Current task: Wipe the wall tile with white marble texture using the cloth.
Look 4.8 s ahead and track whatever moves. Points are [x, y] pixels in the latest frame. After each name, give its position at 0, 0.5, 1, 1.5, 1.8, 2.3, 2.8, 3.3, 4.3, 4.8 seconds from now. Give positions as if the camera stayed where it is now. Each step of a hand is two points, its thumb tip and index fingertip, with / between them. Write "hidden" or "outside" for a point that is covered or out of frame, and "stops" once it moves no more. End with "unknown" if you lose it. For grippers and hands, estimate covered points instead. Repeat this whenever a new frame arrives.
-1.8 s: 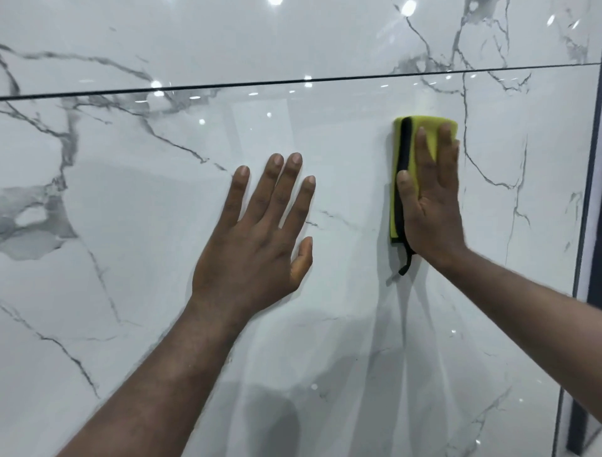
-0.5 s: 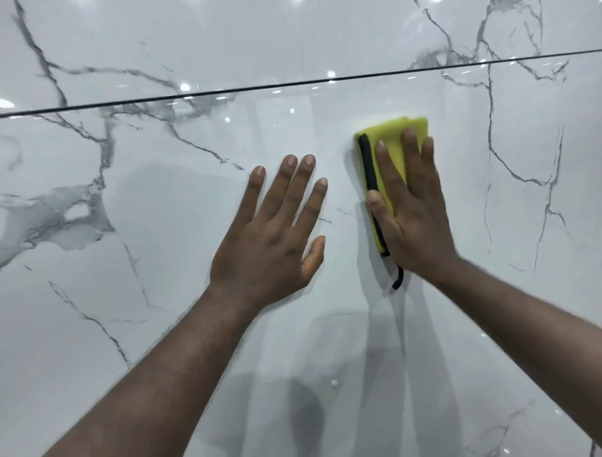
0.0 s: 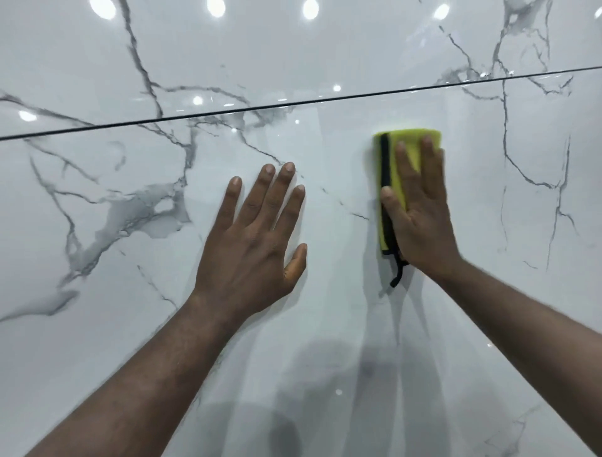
yellow cloth with black trim: [409, 191] [287, 230] [290, 213] [224, 246] [230, 243] [107, 261] [36, 319] outside outside outside
left hand: [296, 239]/[289, 182] [191, 280]/[179, 220] [152, 293]/[129, 233] [154, 292]/[132, 236] [150, 298]/[130, 236] outside outside outside outside outside
right hand: [389, 188]/[407, 147] [271, 240]/[272, 189] [266, 210]/[285, 164] [203, 263]/[203, 213] [201, 256]/[209, 204] [88, 267]/[93, 208] [0, 319]/[15, 254] outside outside outside

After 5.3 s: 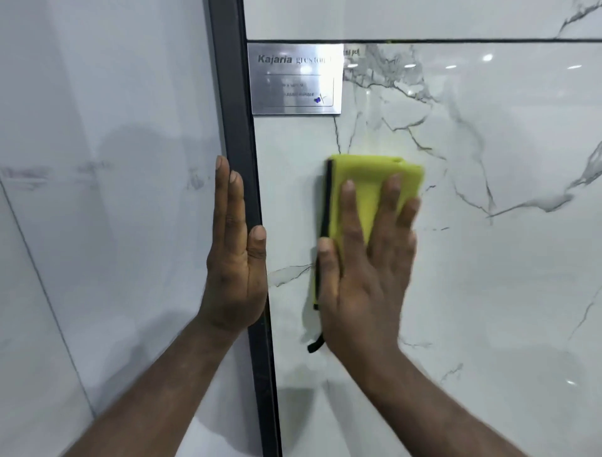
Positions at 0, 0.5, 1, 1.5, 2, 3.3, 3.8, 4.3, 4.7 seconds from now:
yellow cloth with black trim: [365, 229] [298, 223] [320, 215] [353, 229] [377, 272] [515, 307] [572, 303] outside outside
left hand: [251, 224]/[231, 179] [247, 235]/[237, 189] [249, 249]/[239, 202] [252, 250]/[240, 203] [248, 248]/[234, 205] [428, 240]/[444, 188] [522, 237]/[548, 188] [531, 252]/[559, 192] [531, 252]/[560, 194]
right hand: [321, 236]/[340, 181] [268, 240]/[277, 184] [304, 221]/[327, 165] [329, 232]/[364, 171] [339, 278]/[384, 233] [476, 301]/[549, 257] [539, 292]/outside [566, 295]/outside [560, 324]/outside

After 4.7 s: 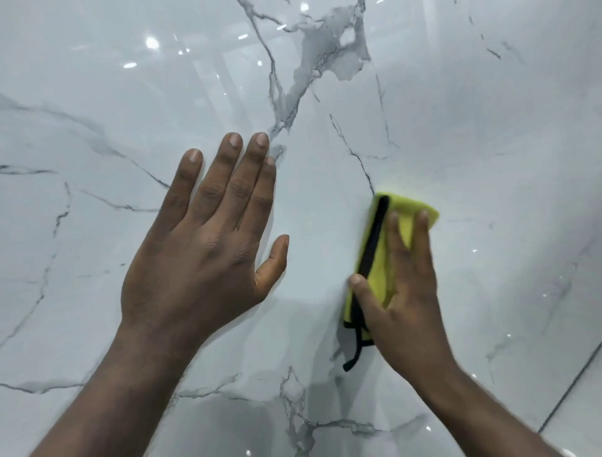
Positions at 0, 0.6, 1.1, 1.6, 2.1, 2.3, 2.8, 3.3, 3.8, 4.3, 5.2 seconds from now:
yellow cloth with black trim: [386, 267] [406, 184] [453, 111] [488, 119] [495, 160] [478, 215] [497, 139] [545, 73] [563, 90] [554, 125] [551, 163]
left hand: [272, 226]/[254, 150] [309, 209]/[294, 154] [377, 150]/[366, 102] [397, 152]/[394, 99] [396, 157]/[389, 106] [400, 159]/[394, 106] [417, 146]/[396, 98] [467, 110]/[455, 61] [472, 120]/[476, 66] [473, 121]/[475, 68] [503, 120]/[491, 92]
right hand: [355, 275]/[392, 210] [375, 203]/[401, 131] [431, 135]/[465, 57] [458, 140]/[496, 71] [466, 175]/[512, 127] [444, 211]/[490, 159] [468, 163]/[503, 93] [523, 91]/[556, 25] [534, 104]/[566, 46] [516, 137]/[550, 80] [525, 175]/[556, 123]

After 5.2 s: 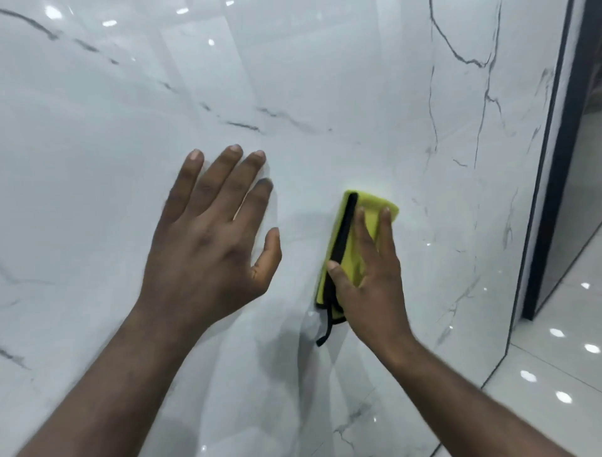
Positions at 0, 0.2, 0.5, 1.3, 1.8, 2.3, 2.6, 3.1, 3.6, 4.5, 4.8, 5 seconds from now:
yellow cloth with black trim: [354, 253] [403, 182] [402, 153] [405, 110] [437, 107] [475, 107] [478, 100] [469, 133] [471, 147] [514, 80] [529, 93] [522, 66]
left hand: [260, 215]/[249, 174] [305, 178]/[290, 140] [338, 149]/[329, 107] [343, 156]/[334, 103] [341, 157]/[340, 112] [384, 138]/[376, 97] [394, 132]/[397, 82] [396, 146]/[402, 101] [415, 136]/[400, 104] [463, 93]/[466, 51] [459, 97]/[464, 53] [459, 97]/[464, 53]
right hand: [331, 263]/[359, 205] [383, 197]/[411, 138] [388, 168]/[400, 111] [394, 127]/[407, 61] [416, 117]/[443, 51] [442, 124]/[476, 62] [454, 116]/[484, 58] [452, 145]/[483, 109] [452, 151]/[482, 105] [495, 97]/[519, 39] [508, 107]/[533, 54] [497, 89]/[528, 29]

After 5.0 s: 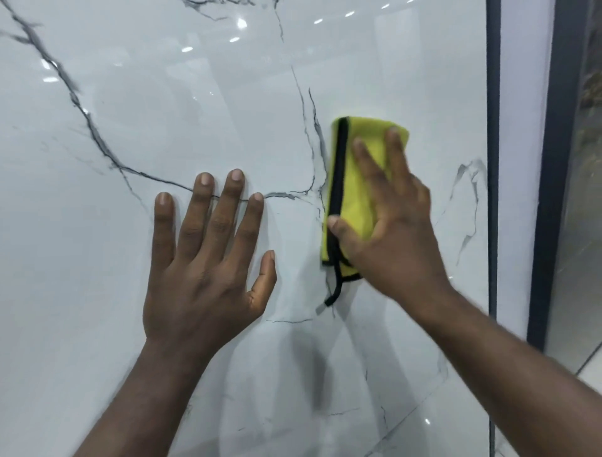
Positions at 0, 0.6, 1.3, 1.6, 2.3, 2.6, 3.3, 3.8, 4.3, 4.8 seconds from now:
yellow cloth with black trim: [361, 196] [395, 276] [388, 231] [417, 175] [419, 142] [441, 166] [478, 204] [459, 229] [456, 232] [478, 260]
left hand: [254, 246]/[237, 192] [253, 255]/[252, 200] [293, 227]/[274, 190] [339, 191]/[321, 147] [358, 186]/[342, 150] [378, 184]/[373, 134] [390, 212]/[402, 160] [396, 223]/[411, 176] [394, 225]/[404, 177] [395, 226]/[405, 178]
right hand: [333, 223]/[357, 146] [369, 273]/[415, 229] [369, 248]/[406, 187] [398, 196]/[422, 123] [414, 172]/[427, 98] [418, 187]/[442, 118] [445, 211]/[483, 165] [429, 244]/[467, 195] [437, 243]/[477, 201] [453, 253]/[494, 227]

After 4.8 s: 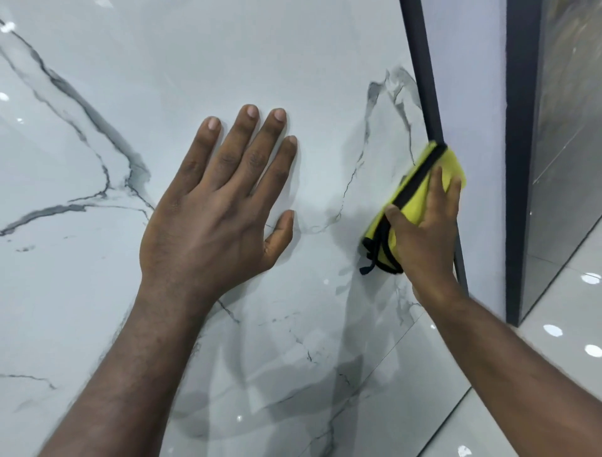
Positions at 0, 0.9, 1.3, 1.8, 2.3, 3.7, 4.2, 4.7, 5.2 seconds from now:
yellow cloth with black trim: [414, 207] [375, 198] [366, 209] [387, 184] [392, 141] [386, 246] [270, 229] [242, 245] [319, 319]
left hand: [280, 199]/[275, 128] [282, 200]/[276, 131] [275, 198]/[268, 128] [267, 196]/[260, 128] [263, 179]/[235, 106] [248, 235]/[241, 188] [112, 312]/[79, 251] [140, 314]/[94, 253] [160, 324]/[132, 266]
right hand: [383, 206]/[431, 160] [350, 215]/[385, 145] [350, 215]/[387, 149] [366, 189]/[397, 122] [357, 172]/[380, 104] [359, 241]/[388, 193] [245, 244]/[264, 178] [233, 294]/[241, 237] [294, 321]/[329, 277]

